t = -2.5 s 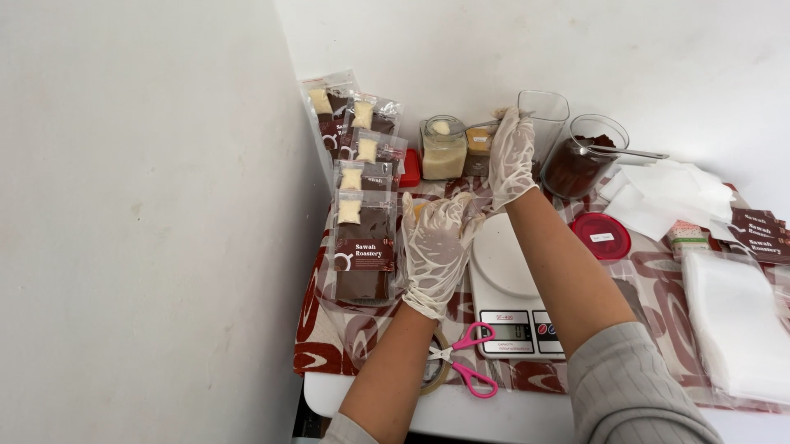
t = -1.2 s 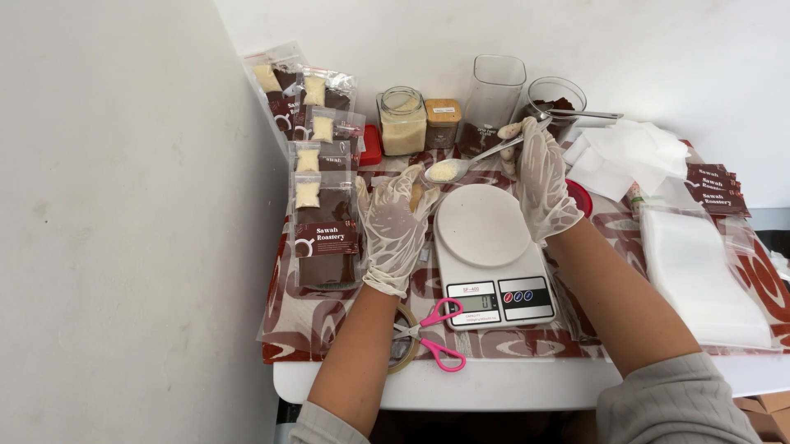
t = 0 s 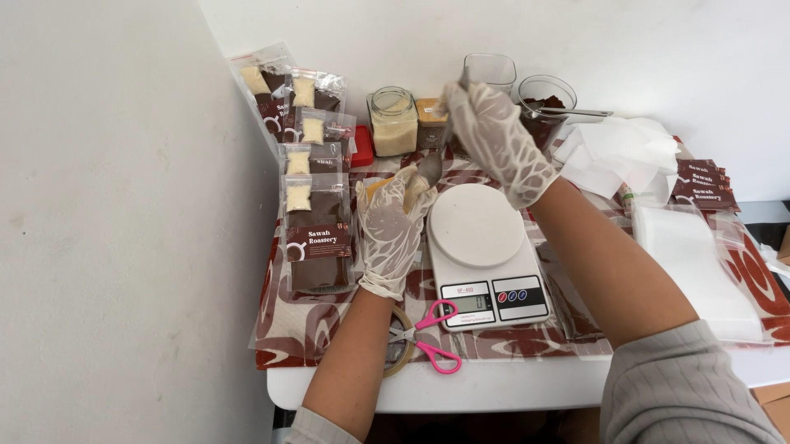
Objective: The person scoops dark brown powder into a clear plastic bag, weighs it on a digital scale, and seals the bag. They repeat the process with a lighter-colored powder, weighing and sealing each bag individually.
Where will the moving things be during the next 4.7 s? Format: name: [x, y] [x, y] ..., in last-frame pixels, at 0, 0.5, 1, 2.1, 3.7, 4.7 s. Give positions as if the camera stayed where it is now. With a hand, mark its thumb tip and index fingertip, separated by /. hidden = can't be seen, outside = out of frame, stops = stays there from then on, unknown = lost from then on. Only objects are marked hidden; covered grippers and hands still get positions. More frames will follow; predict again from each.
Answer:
metal spoon for light powder: [447, 133] [413, 76] [431, 85] [459, 107] [424, 93] [470, 145]
small zip bag of light powder: [418, 191] [401, 193] stops
left hand: [359, 185]/[412, 166] [422, 178]/[396, 160] [424, 179]/[400, 159] [423, 174]/[391, 167] [424, 185]/[405, 167] [412, 177]/[391, 172]
right hand: [446, 90]/[439, 116] [420, 57]/[417, 65] [473, 59]/[452, 70] [494, 89]/[478, 95] [453, 75]/[440, 80] [515, 109]/[500, 117]

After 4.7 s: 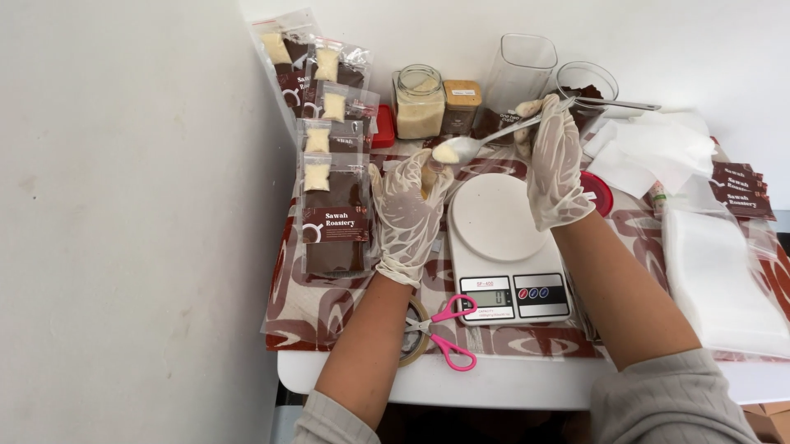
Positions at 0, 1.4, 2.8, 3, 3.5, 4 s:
metal spoon for light powder: [499, 133] [456, 70] [507, 135] [486, 123] [445, 73] [458, 72]
left hand: [438, 164]/[416, 157] [446, 174]/[429, 155] [453, 180]/[434, 150] [446, 178]/[432, 153] [431, 168]/[421, 152] [440, 175]/[426, 155]
right hand: [553, 97]/[534, 105] [498, 48]/[479, 51] [547, 97]/[519, 115] [503, 79]/[487, 106] [469, 39]/[464, 51] [499, 52]/[475, 55]

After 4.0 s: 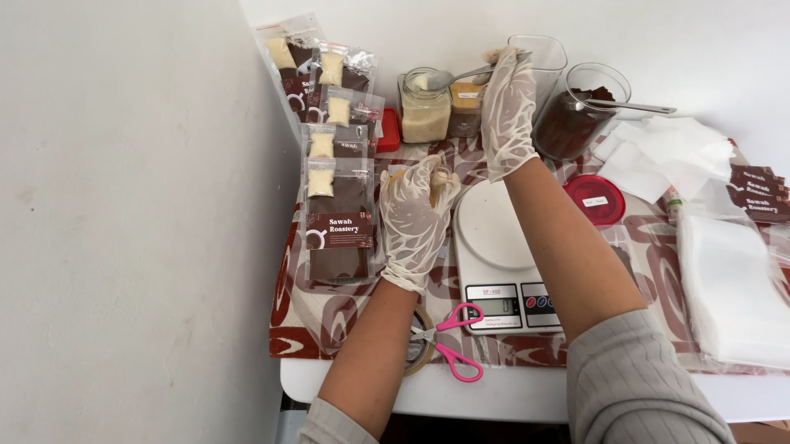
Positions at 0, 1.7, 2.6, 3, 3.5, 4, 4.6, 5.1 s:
small zip bag of light powder: [439, 186] [438, 182] [540, 225] [539, 223] [543, 228] [550, 229] [542, 219] [540, 224]
left hand: [451, 179]/[437, 158] [447, 170]/[430, 154] [528, 194]/[507, 156] [531, 235]/[526, 197] [535, 226]/[532, 203] [532, 214]/[532, 211] [530, 211]/[527, 205] [546, 224]/[538, 212]
right hand: [512, 54]/[487, 57] [528, 86]/[515, 66] [561, 213]/[554, 207] [568, 212]/[565, 207] [571, 224]/[572, 217] [550, 219]/[553, 215] [604, 209]/[581, 173] [538, 223]/[543, 212]

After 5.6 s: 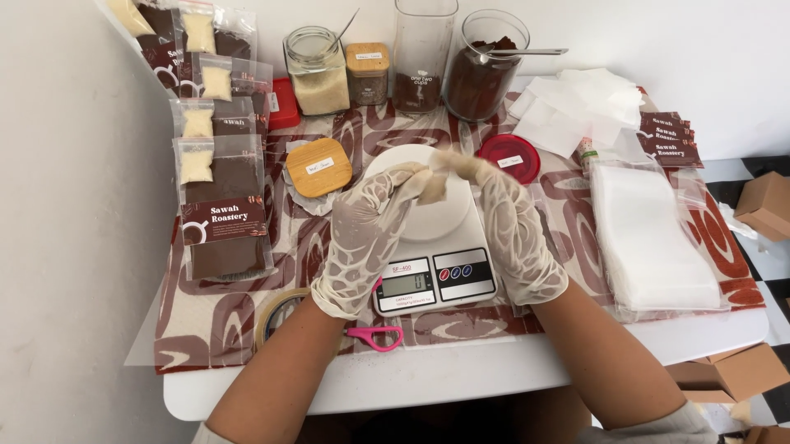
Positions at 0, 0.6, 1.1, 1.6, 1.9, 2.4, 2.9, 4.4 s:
left hand: [384, 181]/[412, 171] [424, 193]/[420, 173] [417, 185]/[427, 166] [373, 155]/[360, 143] [395, 182]/[421, 177] [432, 184]/[426, 177] [396, 185]/[415, 175] [348, 230]/[342, 214]
right hand: [488, 164]/[497, 163] [432, 206]/[436, 188] [511, 164]/[515, 161] [423, 213]/[430, 196] [442, 191]/[440, 183] [445, 202]/[451, 185] [452, 177]/[455, 162] [435, 203]/[437, 182]

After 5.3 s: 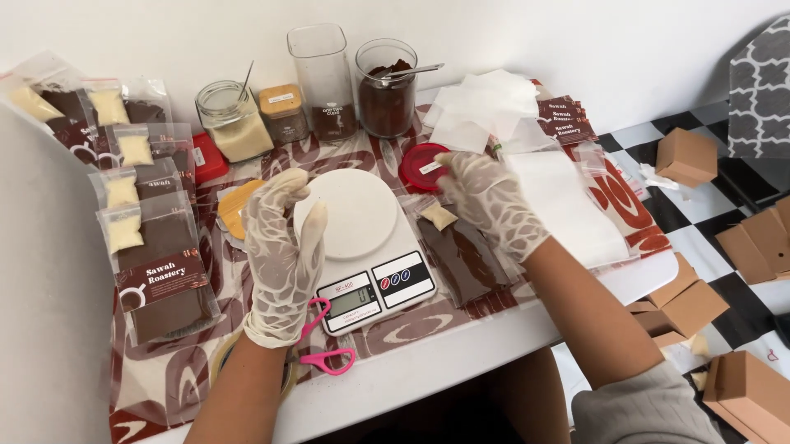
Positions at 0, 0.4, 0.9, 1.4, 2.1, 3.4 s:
left hand: [318, 204]/[301, 177] [152, 300]/[192, 217] [302, 221]/[296, 199] [524, 358]/[505, 293] [525, 356]/[500, 287] [539, 362]/[513, 290]
right hand: [442, 187]/[441, 168] [437, 258]/[448, 255] [393, 402]/[379, 375] [526, 265]/[600, 209] [521, 270]/[538, 223] [526, 272]/[529, 227]

